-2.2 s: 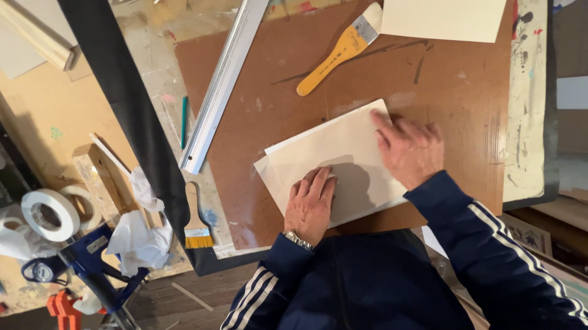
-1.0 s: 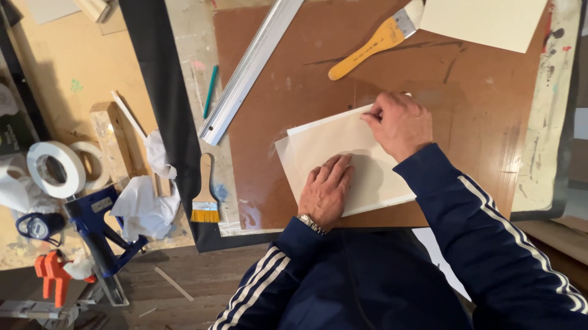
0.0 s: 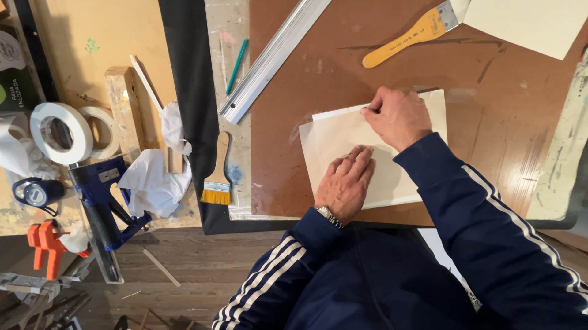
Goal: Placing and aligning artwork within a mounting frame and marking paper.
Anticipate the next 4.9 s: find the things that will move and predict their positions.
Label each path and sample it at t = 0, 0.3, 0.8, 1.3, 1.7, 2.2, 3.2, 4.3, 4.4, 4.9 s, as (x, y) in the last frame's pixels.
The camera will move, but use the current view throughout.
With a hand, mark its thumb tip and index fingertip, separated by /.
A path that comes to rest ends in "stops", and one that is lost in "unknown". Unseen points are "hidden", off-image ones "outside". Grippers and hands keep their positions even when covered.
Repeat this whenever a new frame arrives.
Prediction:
cream paper sheet with white backing: (377, 151) (375, 151) (373, 151) (372, 149) (371, 149) (373, 155) (368, 159) (374, 155) (375, 157) (375, 166)
left hand: (365, 179)/(370, 161) (364, 179)/(368, 162) (363, 180)/(366, 166) (363, 179)/(366, 162) (363, 179)/(366, 164) (330, 199)/(333, 161) (326, 202)/(329, 165) (328, 194)/(325, 163) (326, 193)/(322, 163) (324, 202)/(324, 180)
right hand: (363, 110)/(377, 110) (350, 113)/(362, 112) (337, 115)/(349, 114) (323, 116)/(335, 116) (320, 117)/(333, 117) (368, 128)/(366, 117) (335, 131)/(334, 126) (398, 123)/(405, 98) (402, 126)/(409, 100) (420, 176)/(436, 155)

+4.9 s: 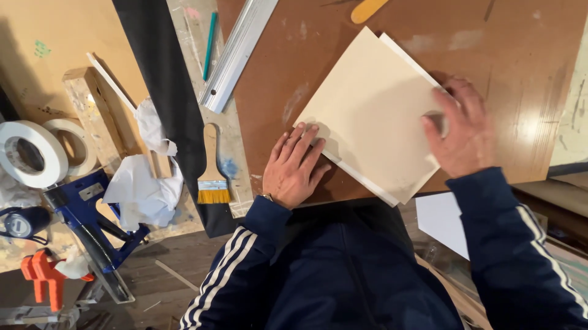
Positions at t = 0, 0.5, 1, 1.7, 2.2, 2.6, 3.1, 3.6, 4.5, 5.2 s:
cream paper sheet with white backing: (375, 116) (384, 125) (384, 130) (380, 128) (377, 127) (377, 127) (377, 127) (377, 127) (382, 128) (384, 128)
left hand: (326, 165)/(322, 141) (318, 181)/(309, 158) (312, 180)/(304, 155) stops
right hand: (424, 119)/(439, 92) (377, 157)/(389, 152) (340, 146)/(354, 147) (312, 145)/(328, 144) (312, 144)/(327, 144) (311, 142)/(327, 142) (315, 145)/(331, 145) (318, 146)/(333, 147) (333, 158)/(347, 156) (351, 169)/(366, 169)

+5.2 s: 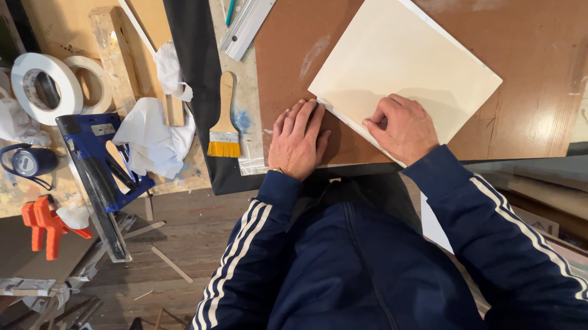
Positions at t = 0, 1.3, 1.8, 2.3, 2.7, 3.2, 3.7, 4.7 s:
right hand: (367, 124)/(382, 124) (380, 134)/(396, 136) (381, 135)/(394, 137) (383, 137)/(398, 138) (388, 140)/(402, 142) (393, 145)/(407, 146) (397, 149)/(411, 150) (405, 155)/(420, 156)

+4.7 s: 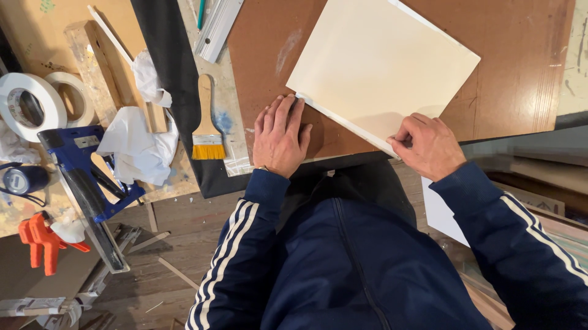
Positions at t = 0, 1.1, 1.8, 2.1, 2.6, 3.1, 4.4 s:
cream paper sheet with white backing: (382, 66) (383, 69) (386, 71) (386, 70) (387, 68) (375, 59) (351, 57)
right hand: (392, 142)/(406, 141) (435, 174)/(437, 170) (418, 164)/(416, 168) (415, 154)/(409, 160) (403, 180)/(406, 180) (375, 124)/(376, 93) (326, 72)/(313, 67)

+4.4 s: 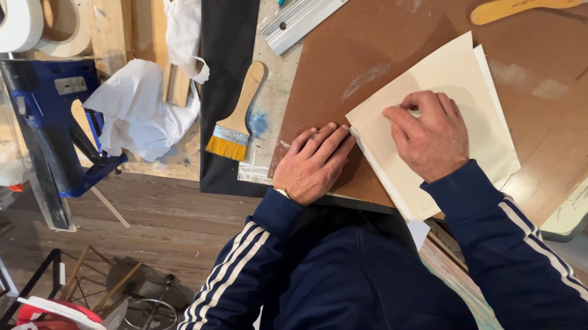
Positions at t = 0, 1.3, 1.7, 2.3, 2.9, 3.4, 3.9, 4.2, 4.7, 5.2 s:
cream paper sheet with white backing: (435, 128) (435, 128) (435, 128) (433, 127) (433, 125) (437, 130) (470, 145) (475, 139) (476, 133) (475, 134)
left hand: (342, 161)/(352, 136) (343, 160)/(351, 137) (342, 160)/(352, 134) (342, 159)/(351, 134) (340, 160)/(351, 135) (340, 161)/(352, 138) (361, 220)/(382, 206) (359, 203)/(382, 187) (368, 204)/(390, 192) (368, 204)/(390, 191)
right hand: (396, 124)/(387, 113) (406, 112)/(399, 108) (413, 109)/(405, 104) (440, 92)/(434, 90) (381, 131)/(368, 118) (392, 133)/(381, 118) (407, 149)/(420, 150) (404, 169)/(417, 169) (405, 175)/(415, 180) (403, 165)/(415, 171)

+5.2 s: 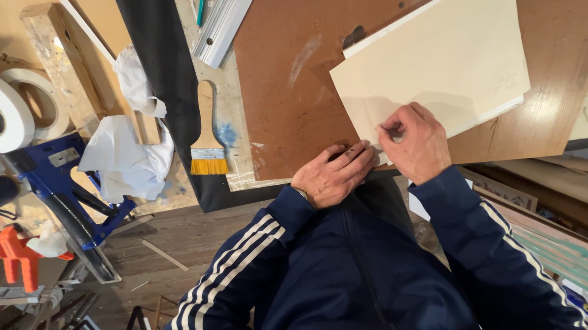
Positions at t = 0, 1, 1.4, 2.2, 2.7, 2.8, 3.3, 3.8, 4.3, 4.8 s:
left hand: (361, 177)/(376, 157) (360, 175)/(370, 154) (359, 174)/(367, 154) stops
right hand: (380, 128)/(394, 129) (364, 91)/(379, 92) (364, 88)/(378, 89) (362, 79)/(379, 80) (361, 83)/(379, 83) (360, 83)/(376, 82) (360, 76)/(377, 75) (353, 60)/(370, 60) (361, 77)/(377, 80) (360, 75)/(377, 77)

